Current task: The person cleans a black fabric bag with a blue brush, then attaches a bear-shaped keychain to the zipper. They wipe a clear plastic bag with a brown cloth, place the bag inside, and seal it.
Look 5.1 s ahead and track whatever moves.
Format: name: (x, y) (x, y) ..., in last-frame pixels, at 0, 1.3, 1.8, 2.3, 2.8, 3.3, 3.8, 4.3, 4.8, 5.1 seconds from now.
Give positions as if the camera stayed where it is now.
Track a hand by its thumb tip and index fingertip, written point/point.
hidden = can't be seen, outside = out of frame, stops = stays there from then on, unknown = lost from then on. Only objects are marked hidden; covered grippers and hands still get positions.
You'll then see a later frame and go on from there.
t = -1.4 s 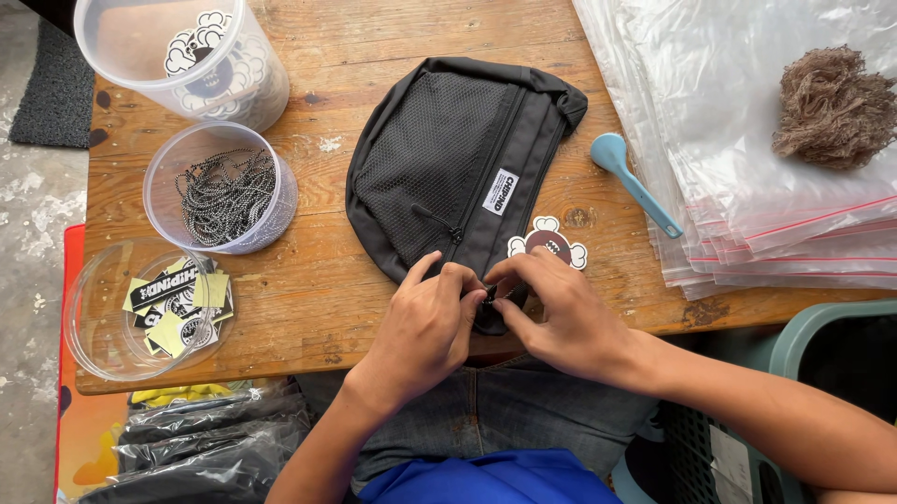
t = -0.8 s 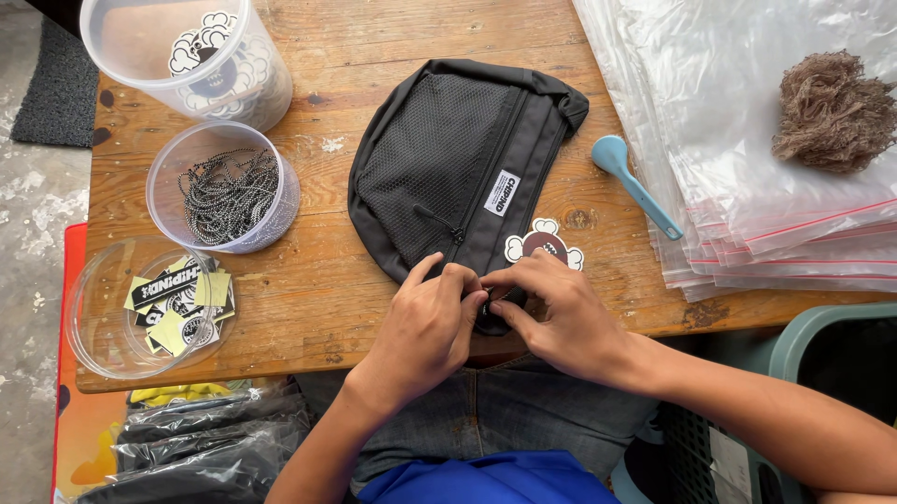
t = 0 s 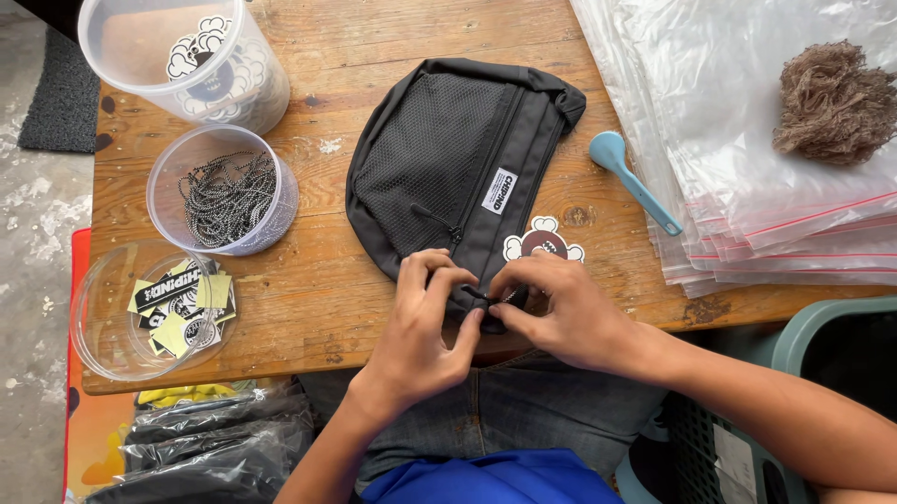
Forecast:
bear-shaped keychain tag: (542, 248) (500, 260) (470, 251) (442, 246) (463, 249) (467, 252) stops
left hand: (476, 310)/(473, 285) (481, 296)/(475, 302) (447, 299)/(445, 296) (452, 297)/(450, 297) (465, 297)/(463, 292) (468, 301)/(466, 299) (472, 306)/(470, 301) (476, 303)/(476, 308) (483, 282)/(484, 285) (486, 283)/(482, 284)
right hand: (497, 309)/(497, 300) (535, 288)/(541, 268) (492, 278)/(503, 270) (472, 271)/(468, 251) (482, 263)/(491, 262) (504, 265)/(498, 261) (493, 276)/(478, 279) (483, 264)/(486, 259) (495, 265)/(489, 272) (500, 278)/(482, 273)

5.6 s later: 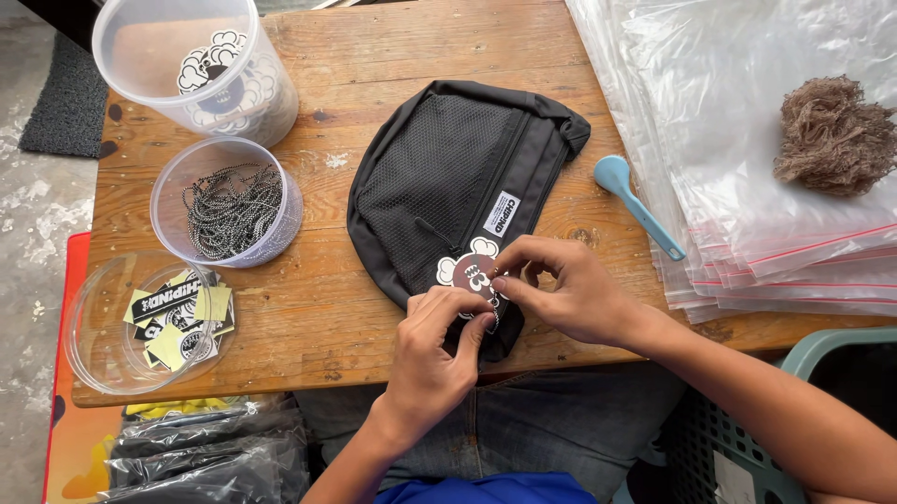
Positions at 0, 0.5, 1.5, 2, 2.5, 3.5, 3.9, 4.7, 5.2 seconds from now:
left hand: (488, 315)/(488, 317) (483, 312)/(492, 306) (484, 306)/(472, 297) (484, 305)/(463, 297) (494, 319)/(480, 291) (491, 314)/(494, 296) (490, 305)/(500, 290) (482, 314)/(480, 325) (492, 323)/(487, 329)
right hand: (496, 280)/(489, 276) (491, 287)/(485, 284) (494, 294)/(484, 289) (496, 307)/(485, 303) (500, 290)/(497, 295) (500, 303)/(511, 307) (504, 297)/(500, 305) (498, 302)/(498, 299) (499, 296)/(502, 296)

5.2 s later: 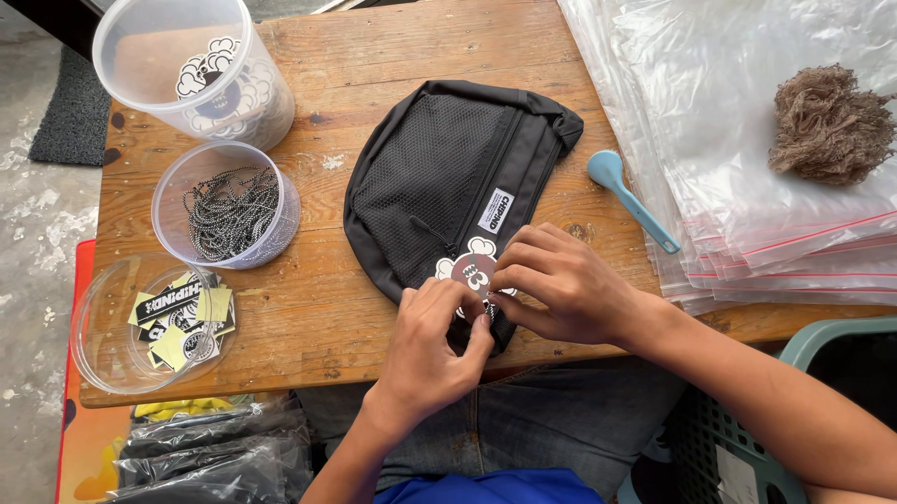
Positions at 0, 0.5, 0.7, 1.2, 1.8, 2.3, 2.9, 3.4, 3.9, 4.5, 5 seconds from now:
left hand: (485, 318)/(480, 324) (486, 309)/(483, 314) (479, 308)/(477, 320) (484, 306)/(486, 315) (492, 317)/(494, 317) (479, 311)/(478, 320) (478, 305)/(485, 311) (480, 301)/(487, 304) (474, 301)/(479, 308) (483, 298)/(487, 297) (487, 296)/(486, 301)
right hand: (491, 290)/(494, 290) (488, 294)/(498, 288) (489, 293)/(499, 285) (489, 311)/(507, 310) (489, 304)/(496, 324) (486, 308)/(485, 303) (489, 306)/(492, 317) (490, 297)/(492, 303) (492, 293)/(492, 295) (491, 289)/(496, 296) (499, 283)/(496, 286)

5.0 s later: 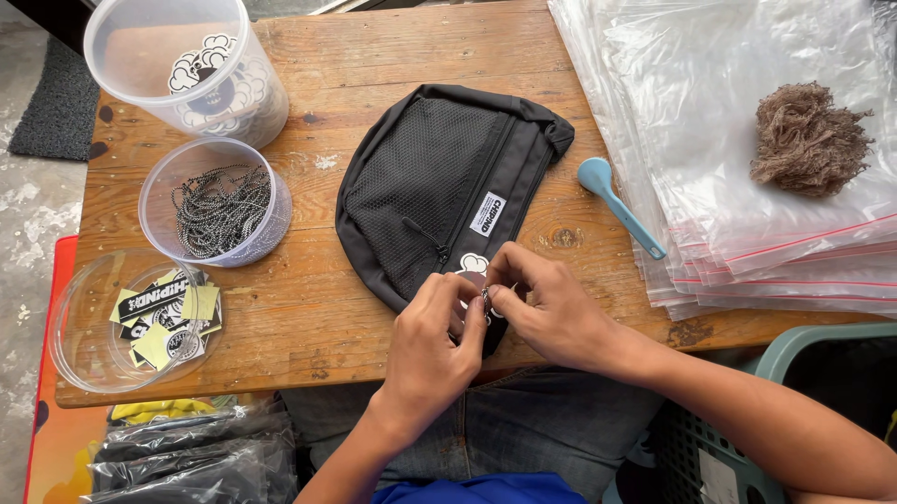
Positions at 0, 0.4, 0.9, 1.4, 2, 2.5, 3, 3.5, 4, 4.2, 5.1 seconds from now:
black fabric bag: (446, 195) (446, 195) (446, 195) (446, 195) (446, 195) (446, 195) (446, 195) (446, 195) (446, 195) (437, 208) outside
bear-shaped keychain tag: (471, 287) (471, 285) (474, 291) (483, 302) (498, 298) (477, 246) (762, 438) stops
blue brush: (617, 204) (617, 204) (617, 204) (617, 204) (617, 204) (617, 204) (617, 196) (590, 106) (567, 28) (566, 40) (566, 40)
left hand: (479, 299)/(478, 303) (474, 297)/(472, 298) (461, 302)/(460, 309) (446, 310)/(444, 311) (415, 321)/(415, 316) (404, 315)/(407, 306) (408, 297)/(411, 293) (411, 283)/(412, 277) (392, 279)/(389, 271) (380, 270)/(337, 250) (799, 331)/(824, 258)
right hand: (491, 286)/(488, 289) (490, 286)/(490, 284) (484, 293)/(478, 289) (479, 304)/(474, 260) (464, 302)/(472, 261) (439, 225)/(453, 223) (595, 185)/(621, 163) (575, 113)/(597, 116) (510, 44)/(538, 29) (465, 129)/(493, 102) outside

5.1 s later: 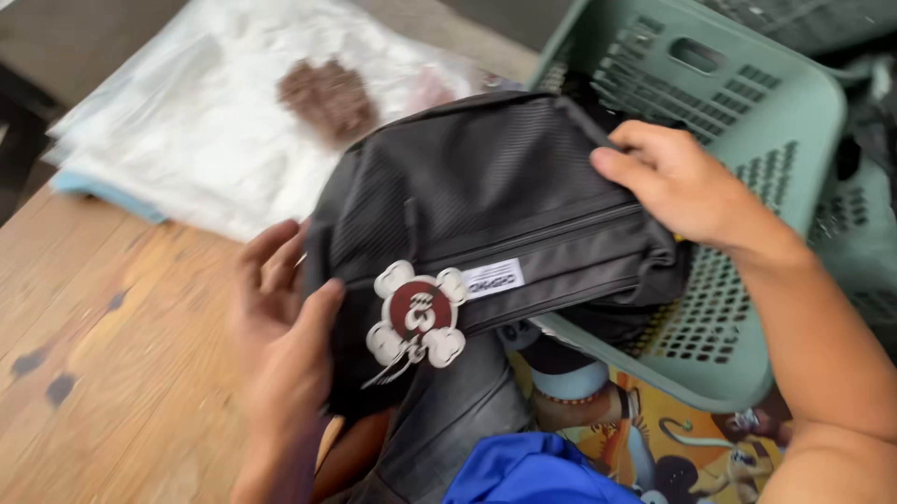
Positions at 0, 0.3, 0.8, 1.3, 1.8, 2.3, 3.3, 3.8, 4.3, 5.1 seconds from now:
black fabric bag: (484, 217) (659, 185) (618, 225) (543, 252) stops
brown shaggy cloth: (328, 101) (328, 101) (328, 101) (328, 101) (300, 105) (300, 98) (300, 70) (346, 79) (367, 94) (393, 113)
clear plastic zip bag: hidden hidden hidden hidden (273, 137) (234, 148) (240, 253) (221, 205) (271, 98) (268, 137)
left hand: (339, 282)/(295, 232) (536, 168)/(545, 120) (554, 224)/(547, 181) (340, 228)/(335, 207) (334, 223)/(336, 220) (9, 198)/(60, 203) outside/(22, 237) outside/(5, 115) (134, 229)/(113, 237) (267, 219)/(259, 222)
right hand: (596, 154)/(601, 176) (747, 175)/(772, 208) (709, 244)/(724, 267) (389, 143)/(403, 119) (309, 115)/(314, 94) unknown

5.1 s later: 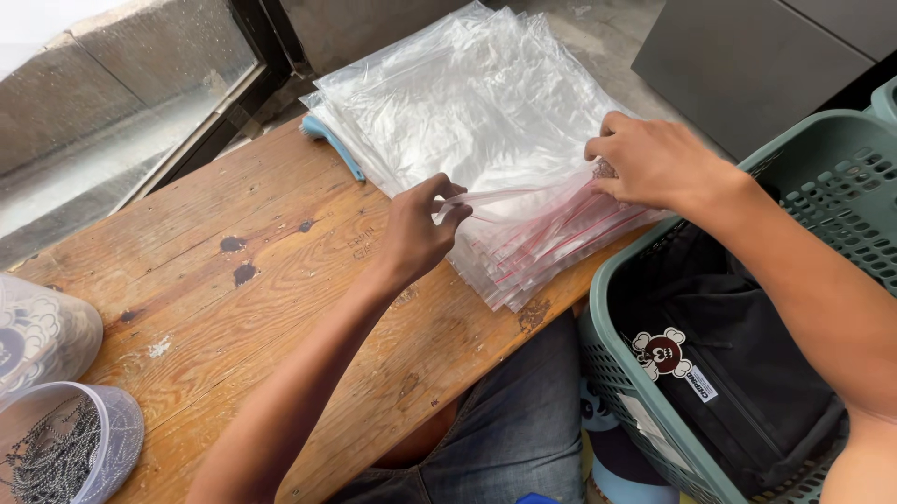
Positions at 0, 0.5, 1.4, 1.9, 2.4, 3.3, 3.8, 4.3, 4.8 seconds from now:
brown shaggy cloth: (605, 169) (587, 179) (496, 223) (381, 69) (379, 197) (377, 350) (231, 488) (211, 427) (159, 282)
clear plastic zip bag: (491, 140) (500, 154) (382, 240) (337, 266) (285, 326) (302, 332) (307, 328) (305, 322) (312, 322)
left hand: (470, 206)/(461, 205) (474, 149)/(453, 156) (277, 297)/(101, 168) (234, 455)/(237, 453) (276, 442)/(280, 451) (259, 477)/(222, 489) outside outside/(288, 492) outside/(288, 491)
right hand: (597, 183)/(602, 161) (553, 153)/(569, 153) (420, 231)/(430, 220) (349, 31)/(413, 88) unknown

